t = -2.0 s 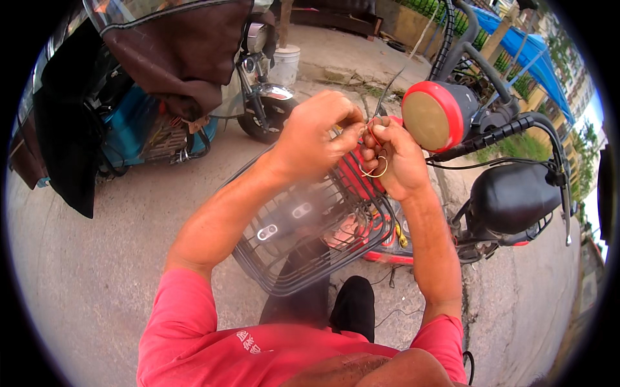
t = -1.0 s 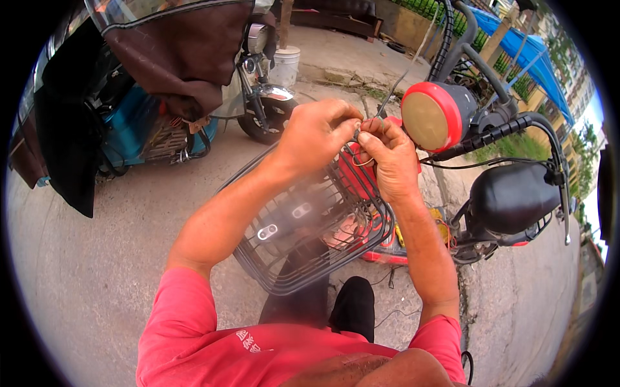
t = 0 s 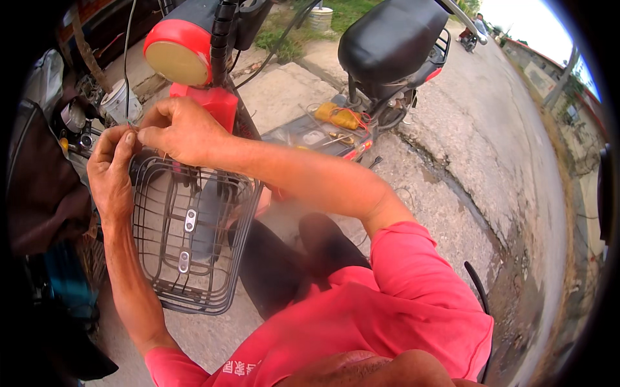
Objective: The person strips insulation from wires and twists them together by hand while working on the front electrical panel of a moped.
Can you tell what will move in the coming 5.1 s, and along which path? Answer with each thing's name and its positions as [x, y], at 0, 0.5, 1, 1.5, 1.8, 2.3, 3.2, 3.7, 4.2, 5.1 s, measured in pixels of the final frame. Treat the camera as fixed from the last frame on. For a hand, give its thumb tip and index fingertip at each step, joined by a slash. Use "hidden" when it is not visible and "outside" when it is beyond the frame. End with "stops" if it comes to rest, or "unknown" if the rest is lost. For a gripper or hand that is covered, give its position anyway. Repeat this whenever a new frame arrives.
bundle of thin colored wires: [136, 134] [138, 130] [134, 133] [157, 136] [166, 128] [179, 122] [181, 126] [180, 126] [176, 128] [157, 128]
left hand: [129, 134]/[133, 130] [129, 136]/[133, 132] [130, 137]/[135, 134] [140, 128]/[150, 132] [154, 119]/[164, 125] [166, 112]/[173, 118] [176, 127]/[168, 125] [171, 126]/[172, 120] [165, 125]/[164, 122] [138, 128]/[139, 130]
right hand: [144, 137]/[149, 138] [148, 137]/[152, 136] [145, 140]/[153, 131] [166, 142]/[170, 141] [174, 140]/[178, 138] [184, 133]/[187, 136] [178, 137]/[185, 133] [182, 137]/[186, 133] [182, 139]/[183, 135] [164, 153]/[170, 148]

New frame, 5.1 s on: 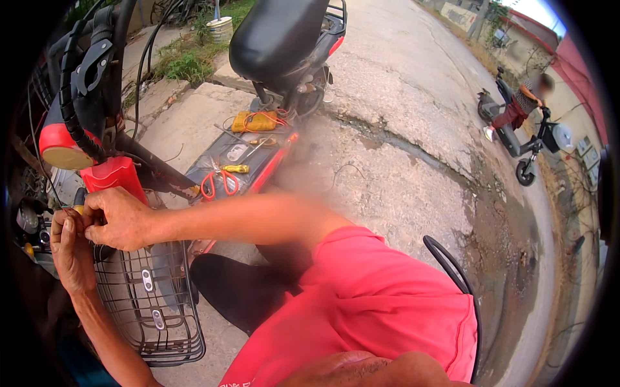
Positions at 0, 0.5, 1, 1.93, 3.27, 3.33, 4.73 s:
bundle of thin colored wires: [80, 215] [78, 216] [81, 231] [88, 209] [94, 212] [95, 212] [87, 217]
left hand: [68, 221]/[70, 221] [61, 221]/[67, 224] [64, 229]/[73, 225] [74, 206]/[85, 203] [84, 212]/[89, 203] [87, 212]/[90, 202] [73, 215]/[78, 210]
right hand: [93, 235]/[96, 228] [94, 236]/[95, 230] [89, 237]/[93, 230] [98, 220]/[104, 217] [99, 222]/[105, 219] [100, 222]/[105, 219] [95, 223]/[101, 224]

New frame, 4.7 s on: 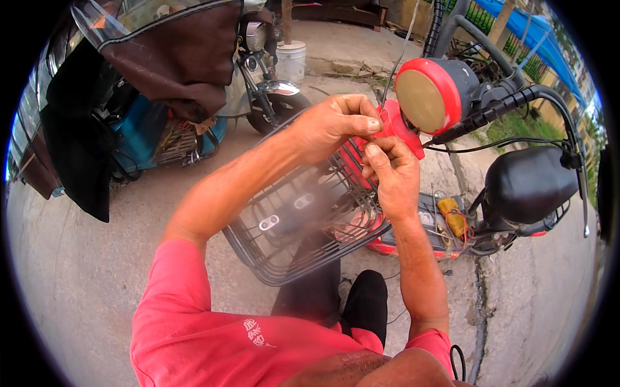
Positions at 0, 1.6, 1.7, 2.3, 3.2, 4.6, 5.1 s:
left hand: [375, 123]/[375, 124] [376, 129]/[374, 128] [376, 129]/[373, 128] [371, 112]/[372, 126] [377, 132]/[377, 134] [378, 136]/[377, 135] [376, 130]/[376, 133]
right hand: [371, 147]/[367, 151] [365, 151]/[363, 156] [365, 151]/[363, 156] [369, 156]/[368, 156] [379, 153]/[376, 154] [379, 149]/[381, 144] [372, 149]/[374, 144]

